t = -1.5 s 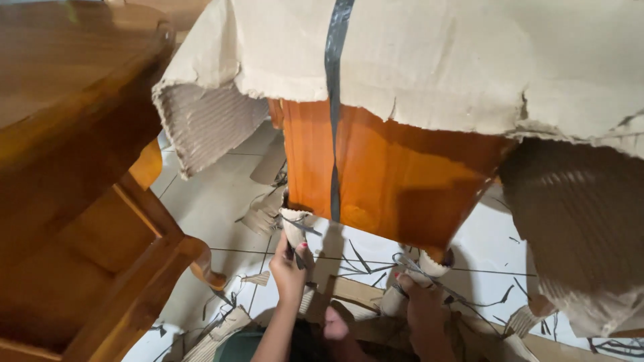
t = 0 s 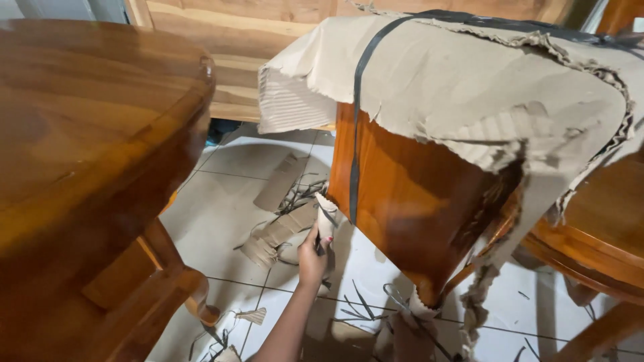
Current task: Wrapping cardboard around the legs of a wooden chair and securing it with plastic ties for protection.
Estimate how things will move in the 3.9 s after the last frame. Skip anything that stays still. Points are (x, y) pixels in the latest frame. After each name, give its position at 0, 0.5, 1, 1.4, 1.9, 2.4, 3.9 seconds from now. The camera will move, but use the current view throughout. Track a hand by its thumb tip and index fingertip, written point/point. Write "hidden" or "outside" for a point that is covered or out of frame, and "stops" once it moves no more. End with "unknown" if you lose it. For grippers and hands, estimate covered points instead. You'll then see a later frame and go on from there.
wooden chair covered in cardboard: (438, 151) (406, 161) (412, 169) (416, 180) (414, 187) (404, 187) (407, 205)
left hand: (327, 237)/(318, 217) (377, 313)/(376, 282) (347, 289)/(344, 270) (345, 304)/(319, 287) (334, 296)/(313, 281) (314, 284)/(304, 267) outside

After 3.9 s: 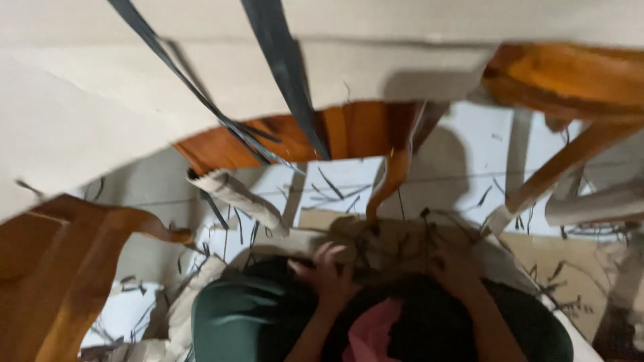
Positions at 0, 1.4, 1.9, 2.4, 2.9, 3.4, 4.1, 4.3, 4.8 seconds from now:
small corrugated cardboard piece: (317, 246) (322, 254) (361, 272) (376, 241) (407, 219) (401, 212) (389, 210) (389, 208) (400, 207)
left hand: (346, 264)/(341, 250) (356, 279)/(350, 255) (353, 279)/(354, 283) (360, 245)/(356, 241) (317, 251)/(327, 249) (367, 250)/(357, 223) (376, 203)/(368, 198) (375, 198)/(369, 191) (381, 207)/(383, 196)
right hand: (429, 265)/(429, 258) (393, 205)/(388, 188) (379, 194)/(380, 187) (390, 255)/(395, 230) (422, 231)/(426, 226) (415, 222)/(413, 208) (403, 204)/(420, 190) (403, 202)/(415, 188) (415, 203)/(428, 196)

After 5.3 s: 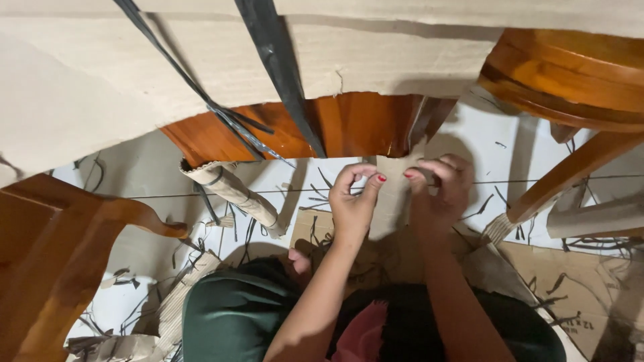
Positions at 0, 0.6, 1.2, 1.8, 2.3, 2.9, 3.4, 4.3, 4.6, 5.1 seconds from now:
black plastic tie: hidden hidden hidden hidden hidden hidden (366, 252) (429, 211) (417, 187) (413, 174)
left hand: (383, 174)/(374, 169) (384, 171)/(382, 156) (379, 169)/(389, 160) (385, 168)/(396, 160) (386, 168)/(397, 159) (384, 169)/(394, 160) (383, 168)/(392, 161) (380, 167)/(389, 160) (377, 166)/(385, 155) (379, 165)/(390, 159)
right hand: (407, 167)/(420, 163) (401, 177)/(402, 162) (436, 222)/(440, 226) (357, 264)/(362, 267) (394, 242)/(392, 234) (366, 253)/(366, 243) (356, 259)/(363, 256) (442, 213)/(432, 214) (431, 172)/(423, 176) (423, 166)/(422, 168)

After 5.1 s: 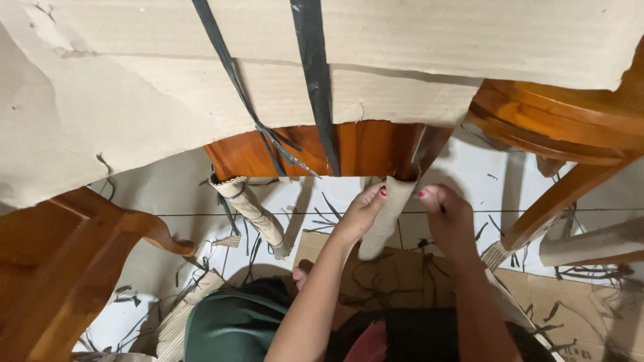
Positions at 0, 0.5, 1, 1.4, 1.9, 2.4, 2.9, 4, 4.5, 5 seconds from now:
black plastic tie: (413, 196) (405, 208) (397, 205) (389, 200) (390, 196) (383, 207) (403, 197) (410, 202) (418, 200) (411, 208)
left hand: (381, 188)/(391, 183) (383, 188)/(391, 185) (388, 194)/(388, 186) (387, 196)/(384, 206) (386, 199)/(393, 207) (377, 215)/(387, 221) (434, 224)/(448, 226) (393, 204)/(401, 203) (399, 203)/(408, 201) (387, 202)/(403, 203)
right hand: (422, 189)/(420, 191) (404, 213)/(404, 213) (398, 211)/(396, 208) (408, 210)/(403, 212) (402, 203)/(401, 209) (387, 194)/(389, 204) (393, 192)/(392, 204) (411, 212)/(404, 216) (407, 219)/(401, 229) (421, 214)/(432, 208)

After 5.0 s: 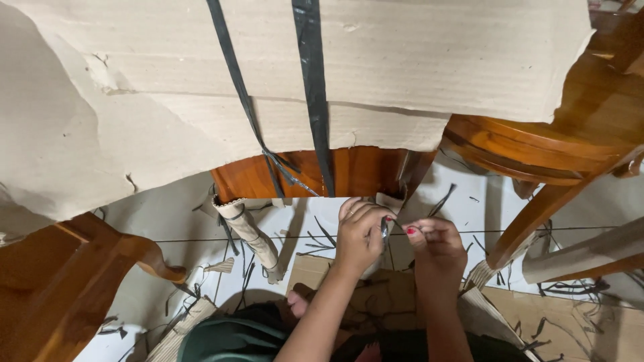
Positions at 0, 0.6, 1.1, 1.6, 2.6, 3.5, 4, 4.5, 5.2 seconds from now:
black plastic tie: (399, 223) (387, 217) (381, 220) (382, 218) (389, 213) (387, 209) (385, 212) (400, 216) (386, 207)
left hand: (378, 218)/(392, 218) (381, 217)/(384, 222) (374, 224)/(382, 230) (378, 224)/(382, 231) (356, 204)/(356, 209) (374, 210)/(368, 203) (379, 209)/(380, 210) (389, 211)/(392, 209) (377, 210)/(383, 214)
right hand: (409, 229)/(419, 223) (388, 221)/(398, 215) (392, 218)/(387, 216) (390, 218)/(387, 220) (424, 222)/(413, 230) (399, 207)/(403, 211) (392, 207)/(398, 210) (432, 217)/(417, 238) (389, 220)/(403, 196)

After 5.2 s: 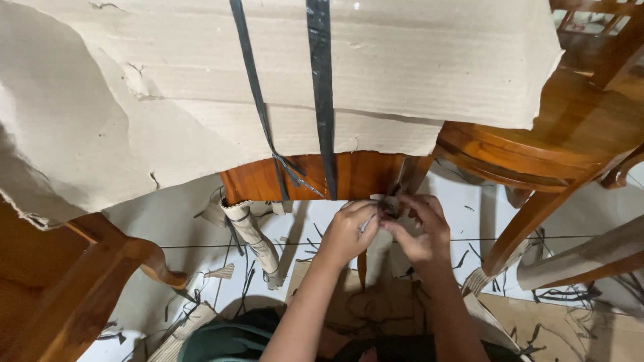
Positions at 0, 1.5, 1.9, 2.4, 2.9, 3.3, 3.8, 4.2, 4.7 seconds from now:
left hand: (377, 214)/(382, 217) (376, 239)/(375, 204) (379, 223)/(375, 205) (357, 208)/(363, 205) (364, 262)/(362, 245) (391, 341)/(398, 335) (380, 339)/(390, 335) (376, 338)/(387, 335) (391, 314)/(392, 302)
right hand: (389, 223)/(402, 201) (395, 219)/(390, 218) (391, 221)/(382, 219) (420, 218)/(415, 216) (430, 272)/(429, 268) (418, 279)/(423, 293) (425, 297)/(425, 301) (413, 285)/(414, 282) (407, 291)/(405, 290)

